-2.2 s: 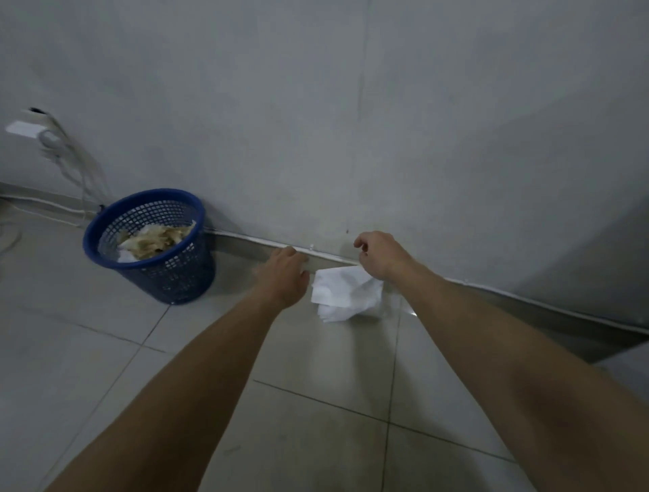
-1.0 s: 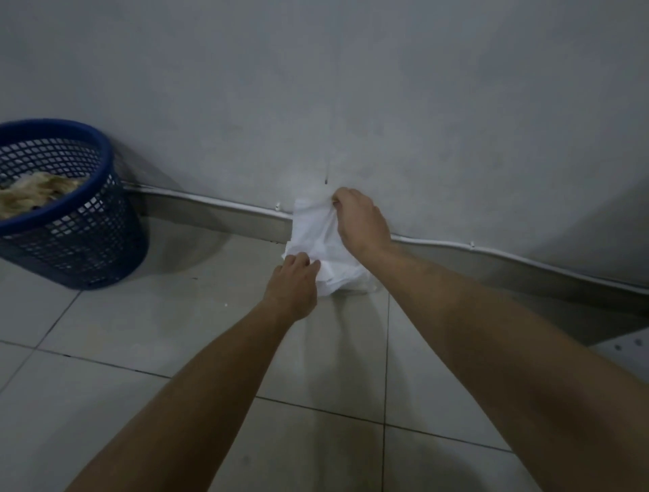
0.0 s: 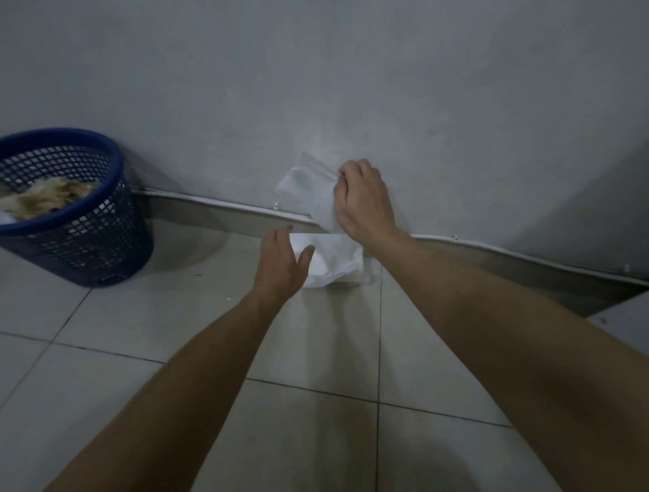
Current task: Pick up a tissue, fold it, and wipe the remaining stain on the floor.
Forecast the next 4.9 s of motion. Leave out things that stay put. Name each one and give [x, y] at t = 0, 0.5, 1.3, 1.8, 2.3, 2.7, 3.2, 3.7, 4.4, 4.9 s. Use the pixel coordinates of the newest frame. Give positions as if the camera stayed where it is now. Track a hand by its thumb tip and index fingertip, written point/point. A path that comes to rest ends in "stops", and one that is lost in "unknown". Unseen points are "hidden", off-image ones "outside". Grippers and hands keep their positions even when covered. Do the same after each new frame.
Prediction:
white paper tissue: [314, 191] [366, 300] [353, 432] [350, 461] [351, 455] [348, 444] [350, 442] [349, 442] [339, 447] [316, 418]
left hand: [310, 248]/[288, 228] [346, 253]/[337, 242] [326, 383]/[331, 387] [313, 453]/[319, 419] [353, 478]/[342, 421] [348, 483]/[339, 421] [348, 480]/[340, 420] [349, 485]/[340, 419] [302, 426]/[294, 400] [256, 395]/[255, 365]
right hand: [343, 179]/[342, 183] [359, 226]/[361, 244] [373, 390]/[369, 386] [381, 419]/[391, 399] [349, 468]/[368, 415] [342, 474]/[356, 419] [342, 472]/[356, 418] [341, 472]/[355, 418] [325, 472]/[374, 421] [308, 423]/[322, 384]

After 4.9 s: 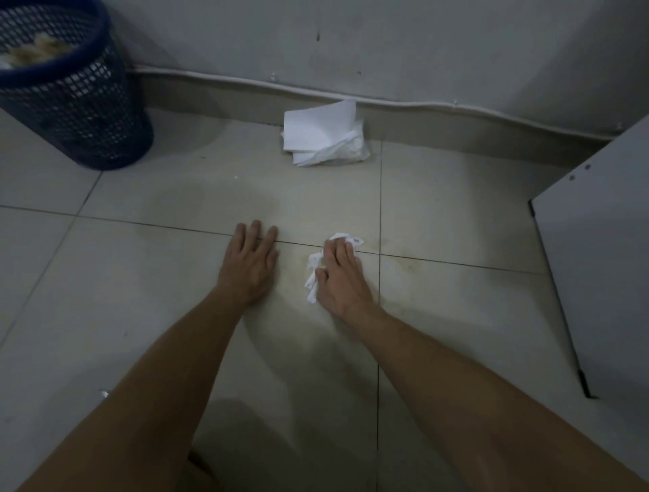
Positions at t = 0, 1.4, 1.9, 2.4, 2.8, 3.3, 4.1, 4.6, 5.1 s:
white paper tissue: [327, 264] [365, 282] [353, 284] [392, 238] [388, 268] [337, 250] [386, 306] [425, 291] [426, 330]
left hand: [272, 250]/[268, 231] [276, 247]/[270, 226] [292, 245]/[289, 235] [321, 245]/[313, 236] [323, 242]/[319, 228] [321, 246]/[315, 233] [379, 310]/[380, 306] [425, 291]/[419, 289] [408, 337]/[419, 331]
right hand: [320, 268]/[330, 240] [365, 304]/[361, 299] [371, 309]/[355, 280] [396, 250]/[398, 231] [390, 289]/[391, 259] [335, 274]/[340, 245] [450, 300]/[440, 267] [456, 302]/[443, 270] [449, 302]/[442, 271]

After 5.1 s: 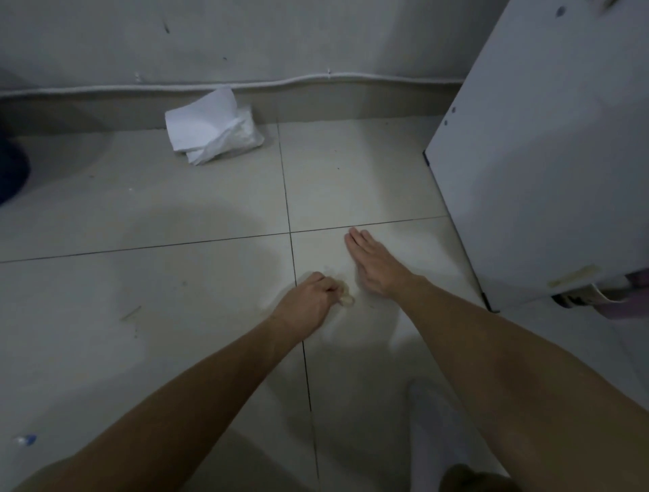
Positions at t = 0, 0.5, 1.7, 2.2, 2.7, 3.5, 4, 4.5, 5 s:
white paper tissue: [343, 293] [312, 285] [282, 346] [299, 334] [296, 339] [258, 361] [194, 272] [142, 347] [179, 294]
left hand: [327, 303]/[337, 296] [304, 295]/[305, 287] [276, 374]/[283, 345] [320, 371]/[316, 336] [316, 380]/[313, 344] [274, 406]/[282, 361] [193, 292]/[194, 270] [182, 354]/[167, 335] [177, 310]/[184, 297]
right hand: [358, 261]/[350, 235] [351, 260]/[346, 233] [322, 276]/[317, 246] [321, 274]/[317, 244] [305, 266]/[303, 240] [300, 266]/[300, 238] [255, 271]/[250, 246] [245, 270]/[252, 249] [244, 264]/[254, 247]

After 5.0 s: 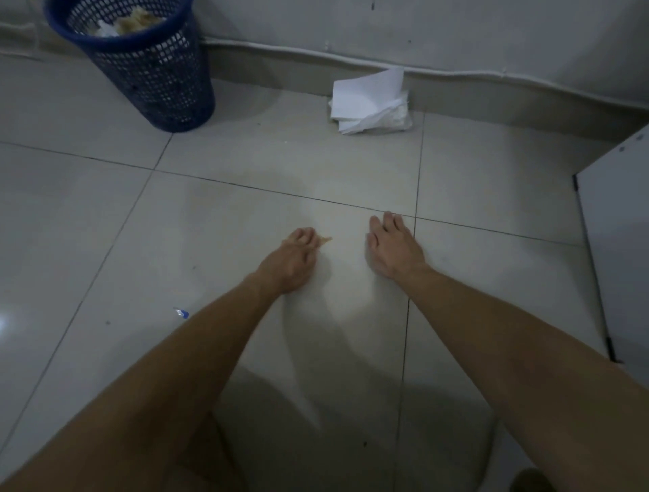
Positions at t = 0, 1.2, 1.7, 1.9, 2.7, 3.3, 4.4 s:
white paper tissue: [312, 240] [309, 284] [358, 317] [363, 343] [337, 323] [288, 292] [248, 278]
left hand: [310, 253]/[312, 245] [316, 299]/[306, 299] [354, 321]/[352, 313] [361, 349]/[357, 345] [330, 332]/[334, 330] [223, 251]/[227, 244] [221, 257]/[225, 246]
right hand: [372, 232]/[379, 220] [370, 235]/[378, 216] [368, 231]/[378, 214] [370, 233]/[379, 218] [367, 238]/[377, 217] [298, 301]/[291, 290] [253, 283]/[249, 282]

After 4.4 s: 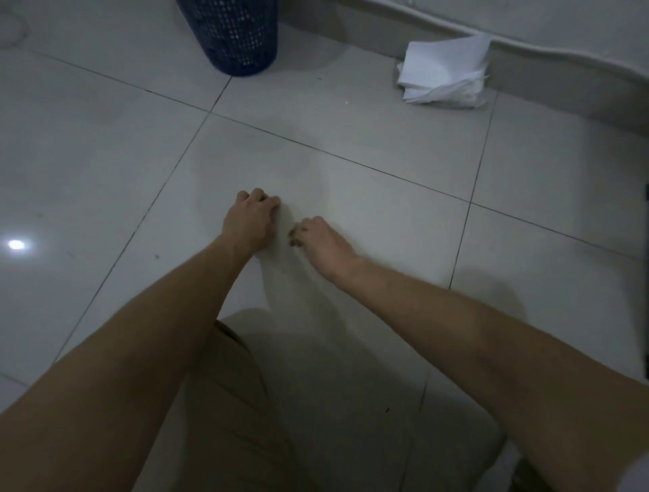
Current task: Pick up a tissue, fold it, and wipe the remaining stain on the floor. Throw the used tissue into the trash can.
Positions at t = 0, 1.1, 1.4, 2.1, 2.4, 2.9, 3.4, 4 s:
white paper tissue: [295, 236] [394, 227] [376, 251] [294, 299] [302, 304] [361, 264] [387, 205] [341, 14]
left hand: [272, 211]/[274, 202] [272, 187]/[275, 176] [290, 194]/[294, 186] [284, 210]/[289, 203] [283, 212]/[287, 205] [301, 210]/[305, 203] [307, 188]/[312, 180] outside
right hand: [300, 242]/[295, 241] [405, 221]/[402, 224] [380, 255]/[380, 257] [304, 314]/[301, 317] [310, 317]/[315, 321] [365, 274]/[366, 275] [390, 208]/[388, 207] [343, 9]/[339, 5]

